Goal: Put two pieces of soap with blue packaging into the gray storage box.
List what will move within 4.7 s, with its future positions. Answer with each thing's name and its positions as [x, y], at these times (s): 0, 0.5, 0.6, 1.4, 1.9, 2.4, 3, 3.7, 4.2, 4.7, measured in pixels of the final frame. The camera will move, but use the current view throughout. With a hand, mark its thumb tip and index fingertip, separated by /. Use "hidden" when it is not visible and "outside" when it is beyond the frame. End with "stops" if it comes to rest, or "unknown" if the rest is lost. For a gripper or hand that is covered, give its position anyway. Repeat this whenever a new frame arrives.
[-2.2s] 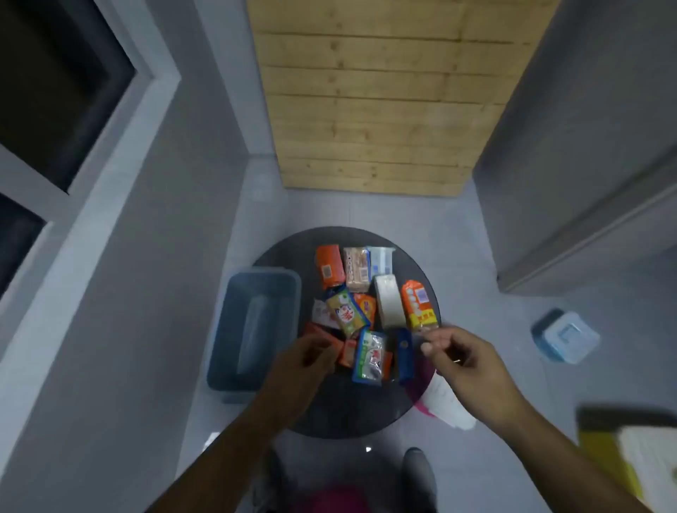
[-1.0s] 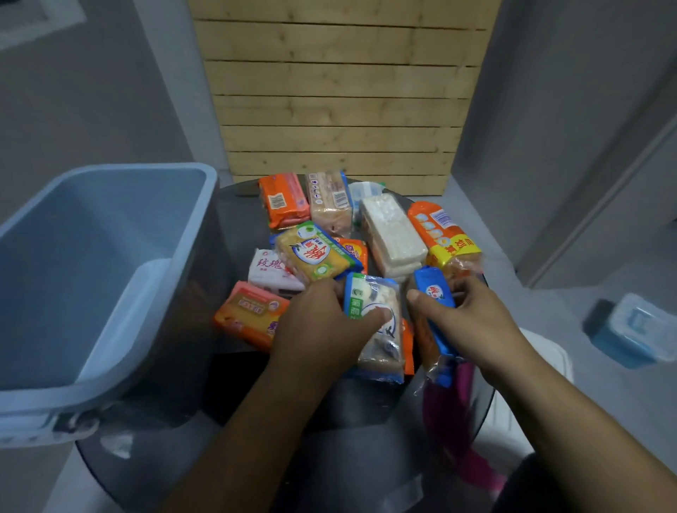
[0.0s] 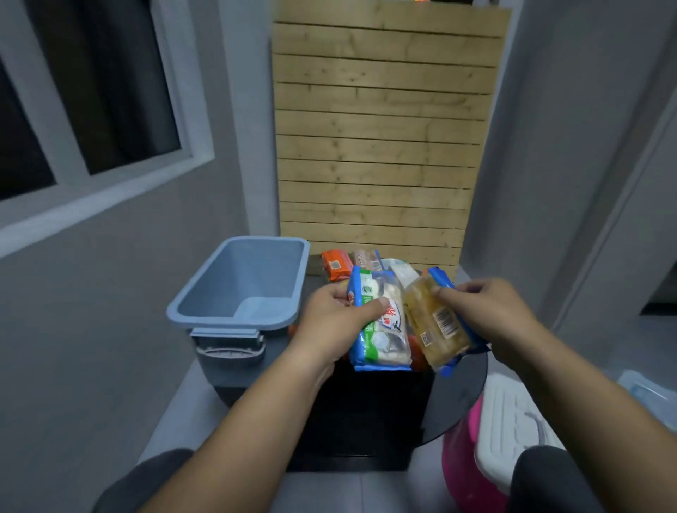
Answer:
white soap in blue and green wrapper: [381, 320] [257, 270] [241, 262] [246, 304] [254, 319] [256, 315] [255, 316] [256, 301] [262, 293] [263, 295]
amber soap in blue wrapper: [439, 320] [377, 280] [356, 263] [266, 250] [271, 279] [281, 289] [280, 288] [273, 278] stops
left hand: [386, 308]/[370, 303] [268, 264]/[254, 239] [251, 259]/[240, 236] [255, 306]/[263, 291] [247, 330]/[257, 305] [248, 328]/[249, 301] [252, 307]/[267, 287] [253, 286]/[253, 282] [254, 264]/[258, 258] [268, 270]/[262, 286]
right hand: [432, 292]/[441, 307] [369, 250]/[376, 264] [348, 235]/[353, 246] [257, 244]/[261, 243] [257, 279]/[260, 270] [266, 286]/[266, 276] [267, 284]/[272, 271] [262, 249]/[274, 269] [261, 222]/[273, 245] [273, 238]/[280, 250]

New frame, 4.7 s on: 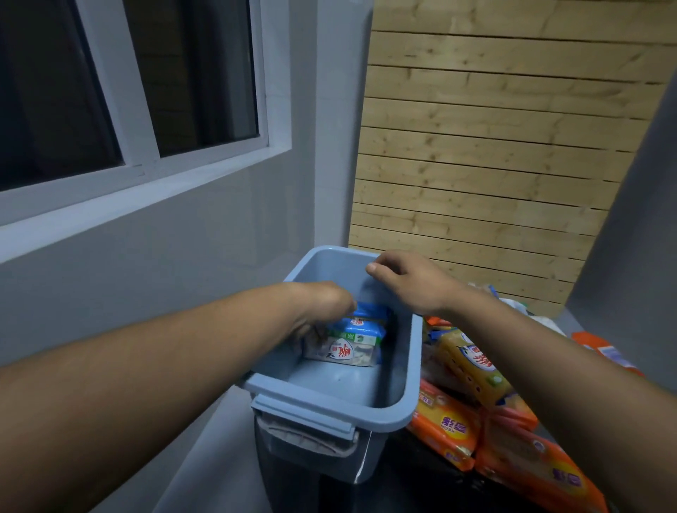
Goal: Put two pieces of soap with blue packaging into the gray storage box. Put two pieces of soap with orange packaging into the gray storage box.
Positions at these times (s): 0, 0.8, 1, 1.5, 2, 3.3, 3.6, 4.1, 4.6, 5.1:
orange soap pack with pink edge: [444, 424] [444, 424] [444, 424] [444, 424] [444, 424] [493, 511] outside [458, 349] [335, 336] [333, 346]
orange soap pack with pink edge: [537, 466] [537, 466] [537, 466] [537, 466] [537, 466] [594, 506] outside [602, 358] [414, 262] [406, 271]
left hand: [354, 308]/[343, 327] [354, 275]/[353, 336] [354, 275]/[349, 327] [457, 267]/[439, 291] [597, 453]/[537, 434] outside/[493, 461] outside/[508, 472] [514, 348]/[494, 308] [357, 341]/[358, 313] [343, 349]/[349, 325]
right hand: [368, 264]/[374, 280] [363, 273]/[364, 271] [366, 268]/[366, 265] [497, 272]/[490, 282] [581, 460]/[583, 452] outside/[600, 485] [593, 507]/[586, 502] [613, 338]/[589, 348] [410, 241]/[411, 254] [402, 249]/[401, 267]

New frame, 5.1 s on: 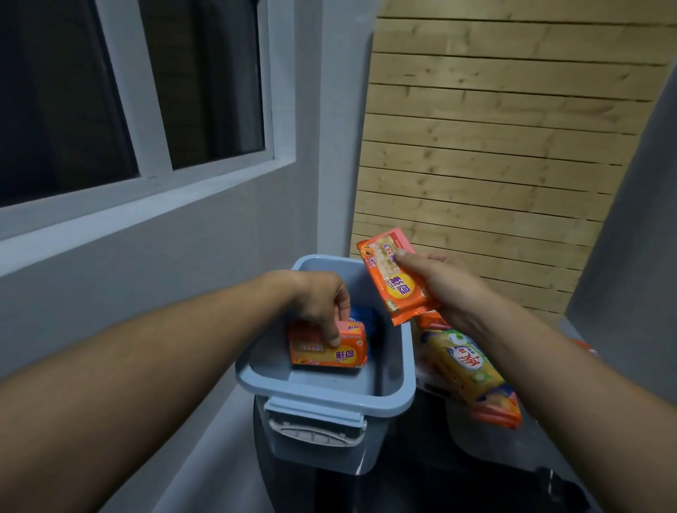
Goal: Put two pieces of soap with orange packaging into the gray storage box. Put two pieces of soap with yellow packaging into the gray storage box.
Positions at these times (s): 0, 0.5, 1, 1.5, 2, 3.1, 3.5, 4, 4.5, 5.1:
orange soap pack with pink edge: [396, 275] [397, 277] [398, 278] [348, 312] [326, 365] [331, 364] stops
yellow soap with blue-green trim: [465, 365] [465, 365] [465, 365] [465, 365] [465, 365] [465, 365] [479, 372] [478, 370] [472, 363] [506, 324]
orange and yellow Tide soap pack: outside outside outside outside outside outside outside [657, 403] [648, 405] outside
left hand: [336, 346]/[342, 325] [340, 357]/[348, 335] [342, 354]/[339, 323] [298, 254]/[303, 260] [312, 265]/[317, 284] [518, 344]/[485, 338] [508, 361]/[435, 331] [531, 372]/[466, 356] [487, 350]/[461, 351] [516, 317]/[485, 308]
right hand: [391, 255]/[391, 271] [395, 259]/[394, 274] [392, 259]/[388, 273] [335, 302]/[346, 300] [322, 375]/[326, 345] [556, 337]/[570, 350] [602, 351]/[618, 363] [580, 378]/[596, 375] [575, 382]/[597, 370] [619, 351]/[633, 343]

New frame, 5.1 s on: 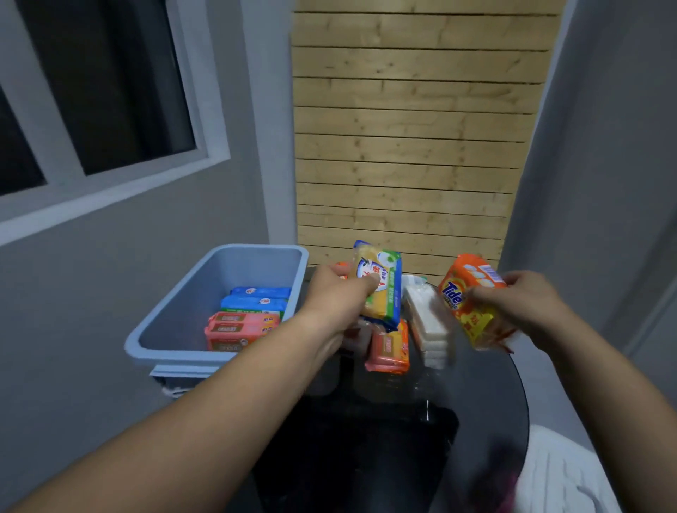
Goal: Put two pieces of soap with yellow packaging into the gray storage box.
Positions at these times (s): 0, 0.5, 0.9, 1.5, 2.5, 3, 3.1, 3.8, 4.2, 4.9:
yellow soap with blue-green trim: [378, 283] [217, 241] [194, 222] [217, 243] [199, 225] [222, 236] [230, 248] [240, 298] [239, 299] [247, 299]
orange and yellow Tide soap pack: [478, 300] [298, 257] [216, 276] [220, 340] [249, 275] [253, 268] stops
left hand: [377, 276]/[359, 273] [215, 234]/[203, 229] [189, 221]/[179, 220] [213, 240]/[204, 232] [192, 220]/[186, 218] [220, 235]/[218, 221] [230, 248]/[231, 230] [243, 296]/[242, 278] [240, 300]/[241, 274] [347, 254]/[335, 254]
right hand: [463, 294]/[480, 287] [291, 251]/[305, 248] [214, 273]/[227, 258] [219, 357]/[220, 336] [251, 281]/[252, 250] [250, 230]/[271, 203] [245, 237]/[255, 211] [251, 295]/[267, 273] [249, 299]/[269, 281] [381, 269]/[388, 279]

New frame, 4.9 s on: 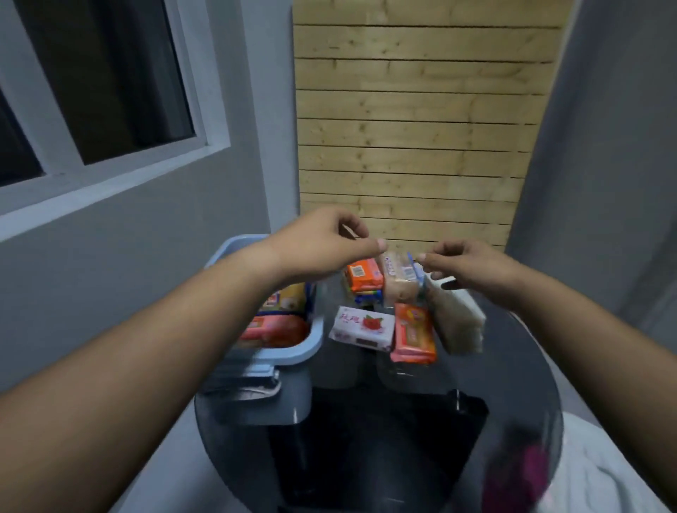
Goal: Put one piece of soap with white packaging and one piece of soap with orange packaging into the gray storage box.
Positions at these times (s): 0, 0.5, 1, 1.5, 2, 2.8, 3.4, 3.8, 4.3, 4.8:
large white soap pack: [456, 315] [456, 315] [469, 313] [465, 314] [473, 315] [516, 317] [465, 250] [322, 245] [271, 305] [272, 334]
bright orange soap pack: [413, 333] [413, 333] [413, 333] [413, 333] [421, 336] [443, 313] [362, 226] [209, 229] [221, 242] [235, 258]
left hand: [390, 243]/[372, 243] [457, 288]/[452, 293] [437, 276]/[448, 304] [447, 331]/[411, 309] [446, 335]/[411, 300] [462, 317]/[440, 279] [384, 224]/[365, 202] [220, 223]/[218, 205] [226, 236]/[231, 221] [244, 251]/[248, 237]
right hand: [415, 259]/[421, 269] [467, 288]/[471, 305] [447, 295]/[461, 300] [445, 307]/[461, 299] [457, 318]/[473, 302] [501, 306]/[509, 302] [450, 234]/[459, 233] [295, 237]/[300, 223] [233, 305]/[240, 284] [238, 338]/[247, 325]

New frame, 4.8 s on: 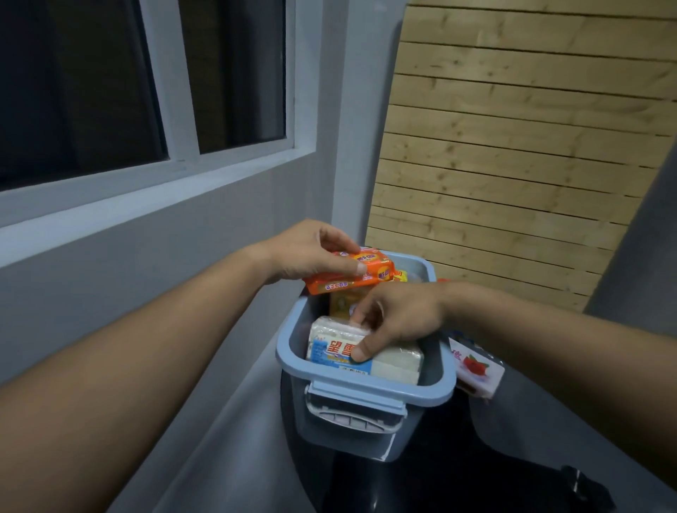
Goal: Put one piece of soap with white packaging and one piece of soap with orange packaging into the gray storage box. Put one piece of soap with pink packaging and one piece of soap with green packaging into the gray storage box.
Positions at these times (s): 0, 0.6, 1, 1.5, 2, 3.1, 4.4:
large white soap pack: [365, 354] [364, 363] [367, 368] stops
bright orange soap pack: [349, 271] [359, 273] [360, 273] [384, 297] [380, 333] [445, 358] [445, 358]
pale pink soap box with rose: [475, 369] [475, 369] [475, 369] [475, 369] [475, 369] [475, 369] [529, 422]
tan soap in clear and green wrapper: [501, 319] [501, 319] [501, 319] [501, 319] [501, 319] [501, 319] [526, 361]
left hand: [364, 265]/[361, 250] [367, 272]/[364, 254] [367, 273]/[366, 256] [383, 308]/[381, 279] [375, 347]/[389, 309] [539, 305]/[506, 292] [551, 465]/[474, 376]
right hand: [351, 358]/[352, 343] [354, 373]/[350, 345] [359, 344]/[357, 346] [409, 266]/[413, 283] [404, 277]/[407, 308] [565, 301]/[552, 317] [539, 387]/[536, 355]

